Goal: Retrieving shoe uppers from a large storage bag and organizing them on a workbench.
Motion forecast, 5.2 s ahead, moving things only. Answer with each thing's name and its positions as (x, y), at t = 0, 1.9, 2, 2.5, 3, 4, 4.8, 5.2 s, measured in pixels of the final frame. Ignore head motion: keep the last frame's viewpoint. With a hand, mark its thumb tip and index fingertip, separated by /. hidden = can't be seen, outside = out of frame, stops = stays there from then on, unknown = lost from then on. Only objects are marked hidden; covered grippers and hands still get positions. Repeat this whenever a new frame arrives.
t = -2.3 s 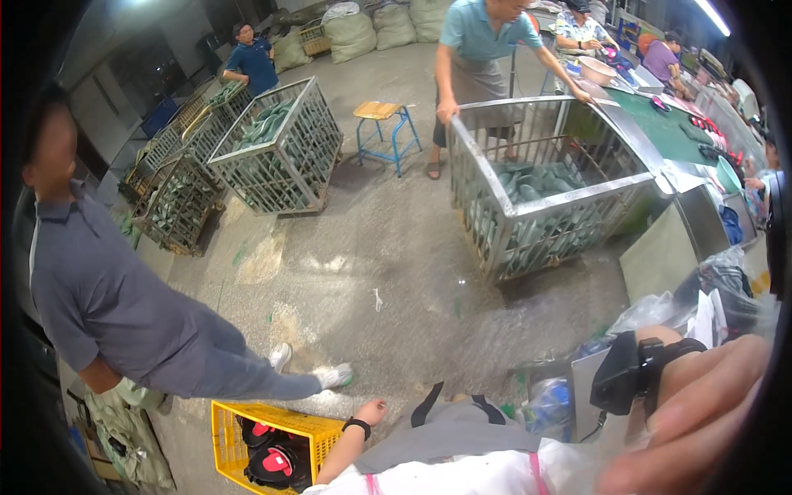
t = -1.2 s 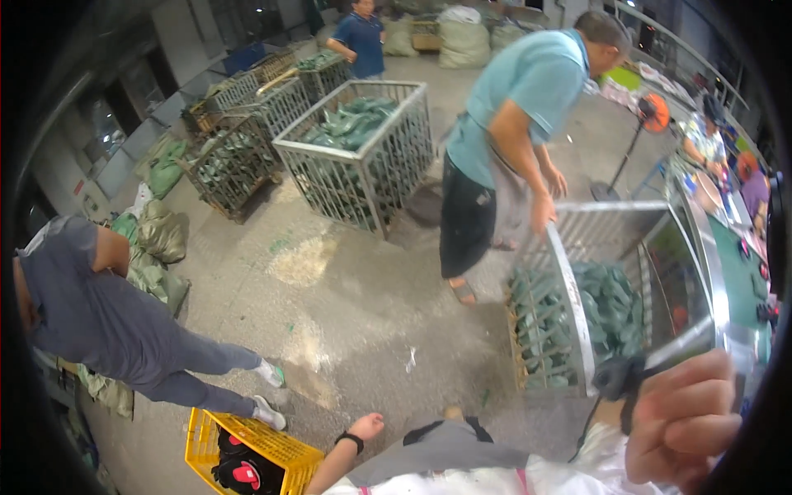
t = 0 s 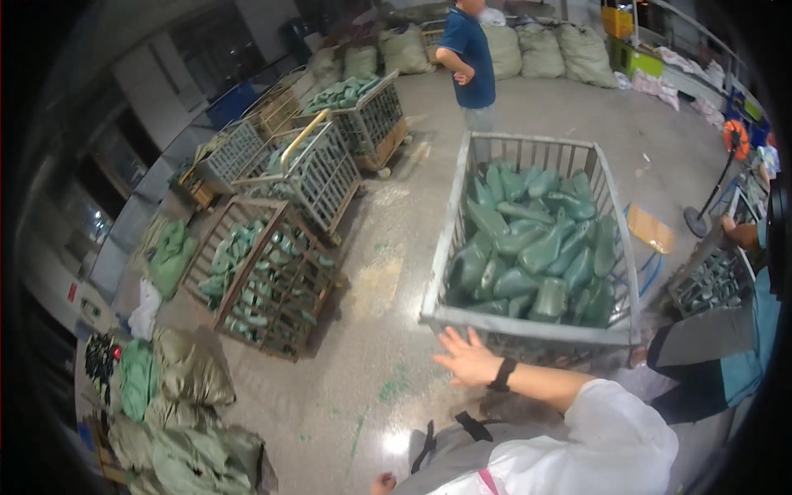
left hand: (401, 469)/(397, 464) (416, 128)/(417, 129) (428, 121)/(430, 123) (478, 114)/(482, 118) (491, 141)/(495, 146) (388, 68)/(387, 72) (198, 232)/(203, 233) (142, 308)/(148, 313)
right hand: (453, 384)/(436, 356) (455, 124)/(457, 127) (450, 101)/(451, 103) (497, 100)/(500, 104) (446, 154)/(447, 161) (386, 168)/(385, 173) (258, 296)/(257, 306) (218, 314)/(216, 316)

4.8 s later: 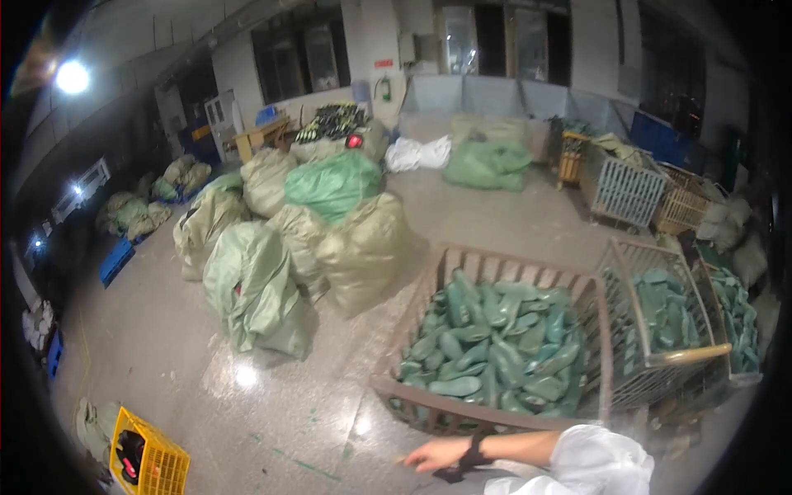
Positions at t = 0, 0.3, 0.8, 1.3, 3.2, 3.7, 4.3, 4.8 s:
scissors with red and yellow handles: hidden hidden hidden hidden (494, 124) (486, 136) (472, 156) (454, 181)
right hand: (421, 469)/(409, 463) (395, 367)/(394, 356) (437, 318)/(447, 319) (485, 224)/(492, 225) (501, 122)/(499, 124) unknown

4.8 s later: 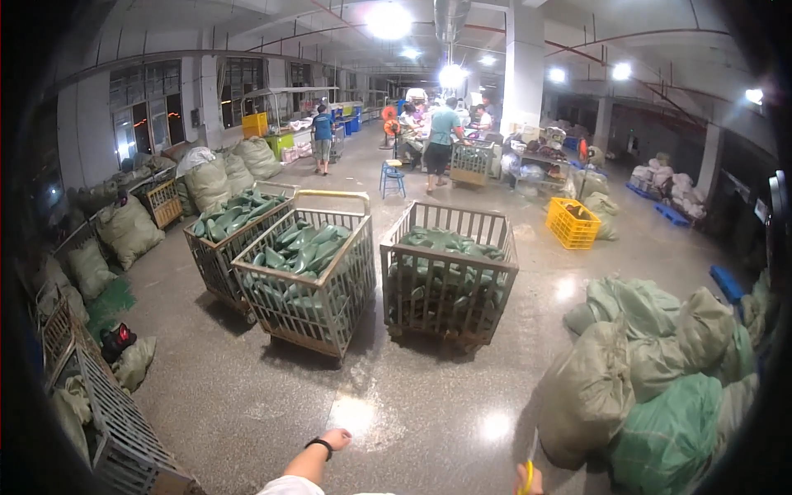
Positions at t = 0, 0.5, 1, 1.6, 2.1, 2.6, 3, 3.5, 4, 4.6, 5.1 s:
scissors with red and yellow handles: (530, 474) (585, 358) (597, 283) (512, 221) (464, 191) (431, 176) (375, 152) (347, 137) (310, 140) (300, 144) (277, 143)
left hand: (349, 441)/(349, 438) (485, 316)/(483, 315) (512, 238)/(507, 231) (483, 189)/(480, 188) (453, 199)/(451, 200) (406, 173)/(405, 174) (369, 193)/(368, 197) (328, 129)/(328, 127) (308, 112)/(309, 114) (285, 128)/(284, 129) (264, 142)/(263, 142)
right hand: (522, 468)/(522, 468) (582, 351)/(581, 353) (593, 283)/(592, 284) (545, 233)/(547, 235) (466, 192)/(466, 194) (423, 178)/(423, 180) (375, 152)/(376, 154) (346, 137)/(345, 139) (309, 140)/(309, 141) (299, 144)/(301, 145) (277, 143)/(277, 144)

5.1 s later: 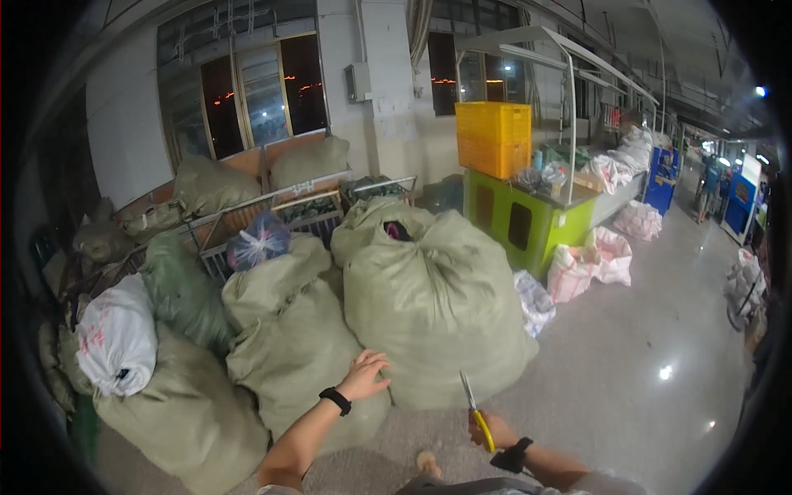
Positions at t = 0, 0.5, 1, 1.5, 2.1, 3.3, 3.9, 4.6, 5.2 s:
scissors with red and yellow handles: (478, 418) (478, 328) (443, 273) (416, 279) (412, 269) (447, 240) (439, 229) (371, 256) (291, 307)
large olive woven sack: (433, 309) (432, 303) (428, 305) (427, 300) (427, 297) (423, 288) (419, 287) (416, 307) (409, 292)
left hand: (387, 381)/(387, 366) (404, 258)/(407, 251) (406, 269)/(405, 265) (399, 257)/(400, 258) (396, 262)/(394, 263) (414, 256)/(415, 255) (411, 257)/(407, 260) (383, 379)/(386, 374) (360, 350)/(360, 344)
right hand: (468, 426)/(474, 424) (473, 335)/(479, 341) (440, 282)/(439, 289) (410, 286)/(418, 294) (411, 272)/(419, 278) (446, 247)/(447, 259) (441, 228)/(446, 248) (367, 268)/(373, 269) (302, 317)/(298, 317)

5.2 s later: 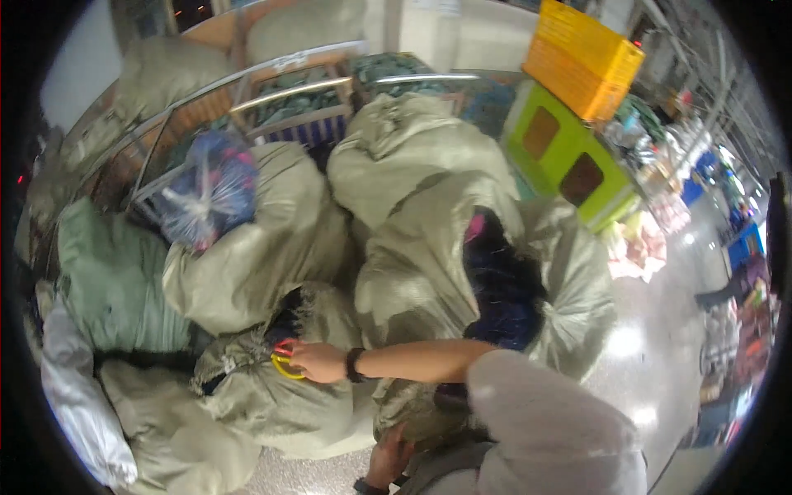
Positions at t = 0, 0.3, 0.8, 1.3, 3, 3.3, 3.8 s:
scissors with red and yellow handles: (287, 356) (313, 351) hidden hidden hidden hidden hidden
large olive woven sack: (476, 297) (497, 308) (493, 315) (493, 315) hidden hidden hidden
bundle of navy and pink shoe uppers: hidden (479, 324) (479, 324) (458, 364) hidden hidden hidden
bundle of navy and pink shoe uppers: hidden (526, 336) (526, 336) (552, 377) hidden hidden hidden
left hand: (413, 446)/(410, 429) (399, 334)/(381, 299) (390, 298)/(384, 269) (358, 340)/(369, 325) unknown
right hand: (307, 369)/(300, 363) (554, 314)/(557, 291) (539, 351)/(536, 307) (576, 377)/(573, 369) unknown

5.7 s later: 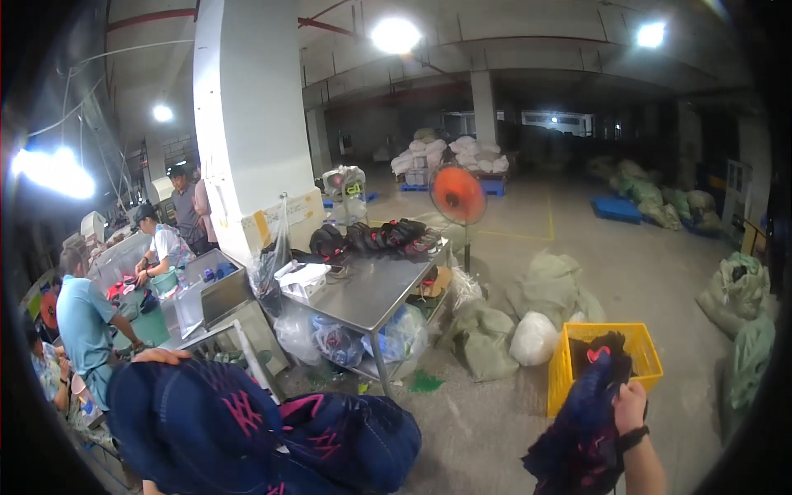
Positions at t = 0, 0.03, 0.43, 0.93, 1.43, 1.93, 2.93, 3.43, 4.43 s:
bundle of navy and pink shoe uppers: (260, 433) (266, 416) (317, 279) (337, 213) (350, 225) (357, 229) (340, 288) (335, 271) (352, 277)
bundle of navy and pink shoe uppers: (582, 433) (575, 420) (485, 269) (408, 226) (416, 253) (399, 226) stops
left hand: (190, 356)/(222, 367) (200, 342)/(228, 353) (272, 242)/(284, 247) (319, 193)/(323, 195) (320, 214)/(322, 216) (346, 201)/(349, 197) (333, 334)/(327, 343) (345, 310)/(331, 317) (361, 313)/(357, 302)
right hand: (622, 385)/(628, 390) (616, 369)/(622, 374) (509, 207)/(510, 208) (426, 161)/(423, 162) (411, 196)/(412, 198) (361, 224)/(345, 218) (339, 257)/(334, 270) (342, 239)/(337, 244) (378, 278)/(374, 283)

